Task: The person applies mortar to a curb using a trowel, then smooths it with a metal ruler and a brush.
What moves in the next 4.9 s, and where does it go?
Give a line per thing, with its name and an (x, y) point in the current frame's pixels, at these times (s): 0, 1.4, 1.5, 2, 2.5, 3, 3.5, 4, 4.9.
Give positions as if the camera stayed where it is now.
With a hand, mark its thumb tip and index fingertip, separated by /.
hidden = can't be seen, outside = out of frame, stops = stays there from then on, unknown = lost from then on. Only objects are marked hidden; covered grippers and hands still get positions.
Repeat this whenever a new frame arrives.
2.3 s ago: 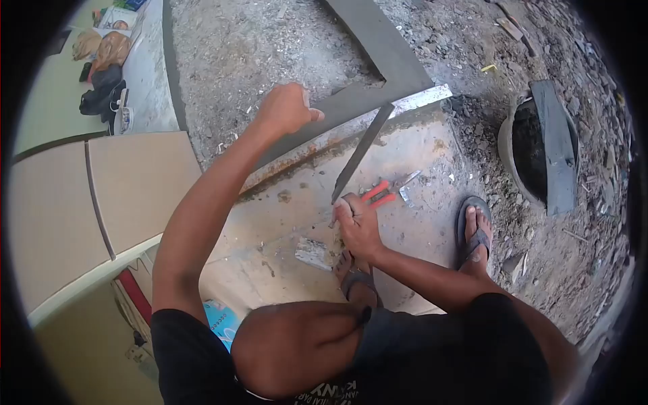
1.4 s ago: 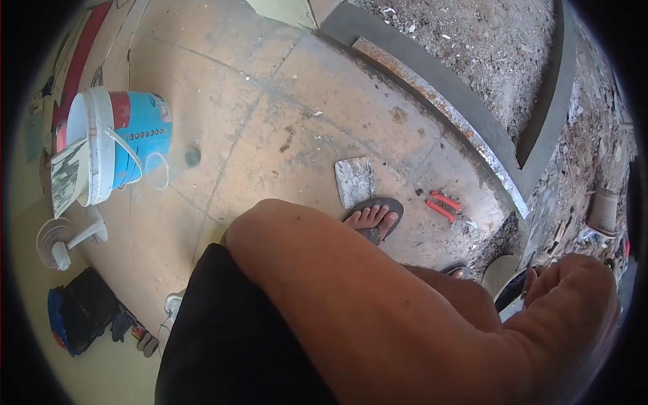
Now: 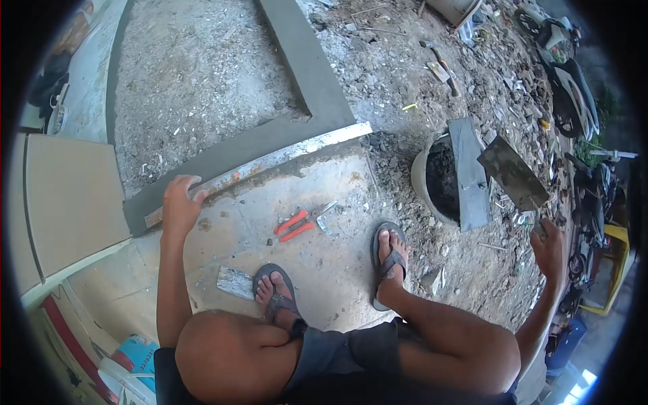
steel trowel with wooden handle: (516, 180) (475, 171) (419, 166) (195, 223) (177, 222) (193, 218) (176, 220) (183, 218) (210, 199)
left hand: (202, 193)/(196, 178) (171, 202)/(164, 196) (147, 218)/(142, 220) (148, 223)/(137, 220) (149, 221)/(138, 213) (148, 219)/(136, 213) (149, 220)/(136, 212) (151, 220)/(138, 209) (150, 219)/(136, 215)
right hand: (537, 230)/(542, 224) (500, 191)/(508, 179) (454, 180)/(457, 163) (227, 233)/(226, 220) (202, 230)/(203, 217) (220, 231)/(223, 218) (197, 230)/(202, 218) (210, 229)/(213, 217) (234, 209)/(240, 198)

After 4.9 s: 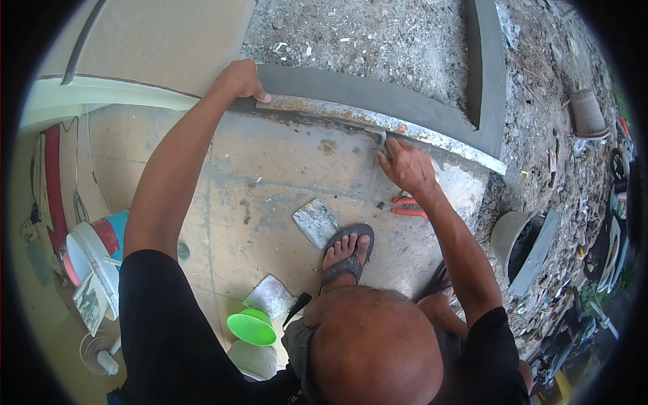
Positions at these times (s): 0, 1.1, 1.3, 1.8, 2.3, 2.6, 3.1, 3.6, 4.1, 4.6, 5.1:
steel trowel with wooden handle: (359, 129) (449, 137) (441, 164) (449, 173) (432, 151) (427, 143) (445, 155) (431, 164) (444, 145) (558, 243) (541, 243)
left hand: (263, 100)/(244, 85) (261, 101)/(246, 85) (275, 103)/(261, 83) (402, 127)/(392, 111) (394, 127)/(390, 111) (396, 129)/(392, 111) (396, 130)/(392, 113) (397, 131)/(391, 111) (394, 128)/(387, 108) (395, 128)/(389, 111) (403, 231)/(400, 221)
right hand: (381, 156)/(392, 150) (452, 188)/(461, 193) (418, 202)/(408, 201) (416, 176)/(418, 171) (407, 151)/(408, 146) (388, 153)/(387, 148) (420, 156)/(419, 151) (406, 170)/(404, 165) (412, 165)/(402, 159) (555, 272)/(553, 275) (528, 265)/(532, 265)

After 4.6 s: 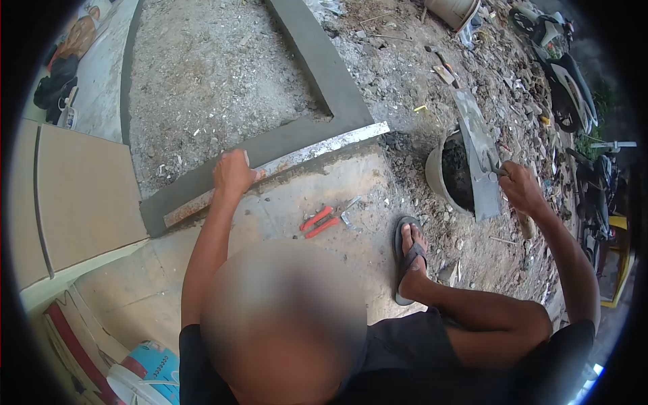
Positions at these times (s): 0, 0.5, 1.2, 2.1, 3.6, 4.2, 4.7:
steel trowel with wooden handle: (481, 144) (473, 155) (469, 154) (459, 147) stops
long rusty metal straightedge: (276, 165) (276, 165) (276, 165) (279, 167) (266, 155) (264, 170) (259, 168)
left hand: (255, 177)/(243, 169) (315, 249)/(307, 244) (272, 243)/(262, 242) (170, 221)/(168, 228) (155, 208)/(151, 213) (163, 242)/(156, 233) (170, 232)/(161, 226)
right hand: (500, 171)/(502, 175) (475, 184)/(481, 181) (464, 185)/(471, 171) (389, 119)/(395, 121) (382, 111)/(387, 114) (373, 124)/(377, 127) (364, 127)/(369, 132)

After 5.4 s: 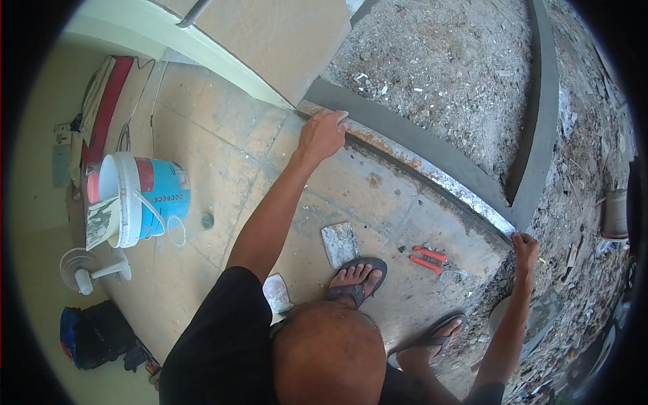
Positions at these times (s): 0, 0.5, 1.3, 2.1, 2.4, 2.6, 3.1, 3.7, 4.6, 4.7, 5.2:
steel trowel with wooden handle: (542, 312) (542, 312) (542, 312) (542, 312) (542, 312) (542, 312) (551, 354) (543, 374) (542, 370) (535, 364) (533, 343)
long rusty metal straightedge: (417, 163) (422, 171) (425, 176) stops
gray rectangular plastering float: (532, 346) (532, 346) (532, 346) (532, 346) (532, 346) (532, 346) (532, 346) (534, 351) (559, 268) (556, 258) (540, 278)
left hand: (342, 124)/(342, 113) (336, 120)/(339, 111) (338, 121)/(340, 110) (336, 120)/(333, 106) (395, 171)/(399, 157) (451, 213)/(460, 200) (500, 327)/(507, 320) (535, 331)/(521, 342) (543, 252)/(544, 255) (541, 240)/(541, 243) (530, 259)/(527, 266)
right hand: (516, 233)/(513, 238) (515, 235)/(512, 240) (511, 236)/(511, 239) (524, 241)/(528, 242) (557, 344)/(559, 345) (515, 370)/(518, 373) (514, 370)/(511, 374) (515, 384)/(506, 384) (511, 392)/(508, 394) (508, 390)/(507, 392) (539, 355)/(537, 353)

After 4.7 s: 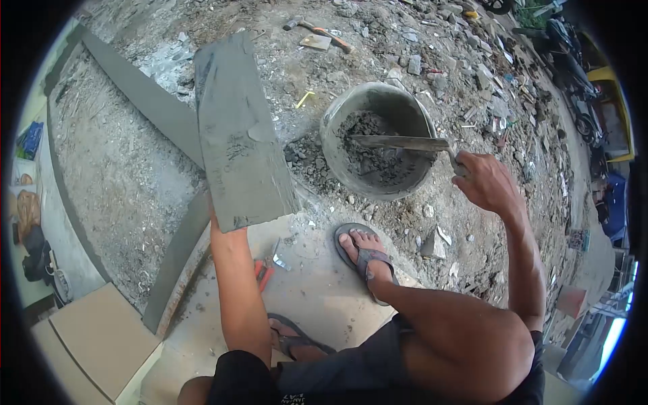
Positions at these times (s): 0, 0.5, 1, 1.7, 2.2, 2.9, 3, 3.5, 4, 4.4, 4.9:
steel trowel with wooden handle: (410, 144) (388, 132) (356, 138) (425, 148) (360, 183) (403, 167) (407, 164) (469, 133) (434, 107) (279, 178) (171, 245)
gray rectangular plastering float: (240, 136) (271, 153) (273, 168) (303, 160) (293, 179) (316, 154) (327, 155) (388, 158) (358, 170) stops
left hand: (217, 169)/(231, 156) (247, 174)/(266, 166) (254, 181)/(276, 171) (280, 173)/(304, 161) (280, 193)/(295, 162) (303, 176)/(320, 158) (313, 178)/(330, 160) (381, 162)/(376, 151) (327, 161)/(326, 156) (172, 212)/(173, 203) (146, 325)/(142, 327)
right hand: (459, 177)/(465, 173) (420, 110)/(416, 113) (380, 103)/(377, 108) (452, 183)/(450, 171) (411, 212)/(408, 221) (457, 213)/(452, 222) (455, 214)/(453, 223) (477, 183)/(470, 191) (463, 164)/(450, 171) (359, 120)/(356, 129) (211, 266)/(214, 257)

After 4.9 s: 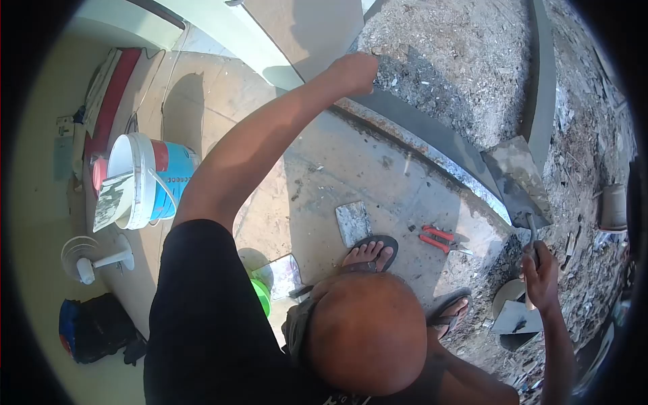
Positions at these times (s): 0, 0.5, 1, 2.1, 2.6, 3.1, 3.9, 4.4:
steel trowel with wooden handle: (518, 190) (369, 142) (370, 135) (357, 122) (363, 126) (385, 135) (392, 153) (441, 181)
left hand: (368, 90)/(360, 81) (329, 88)/(330, 86) (344, 103)/(343, 89) (340, 102)/(343, 83) (341, 102)/(342, 85) (339, 101)/(339, 84) (344, 107)/(338, 96) (349, 104)/(342, 98)
right hand: (528, 256)/(527, 253) (387, 176)/(398, 166) (382, 165)/(392, 156) (370, 154)/(379, 147) (375, 155)/(384, 149) (396, 168)/(406, 162) (403, 193)/(412, 188) (447, 219)/(452, 214)

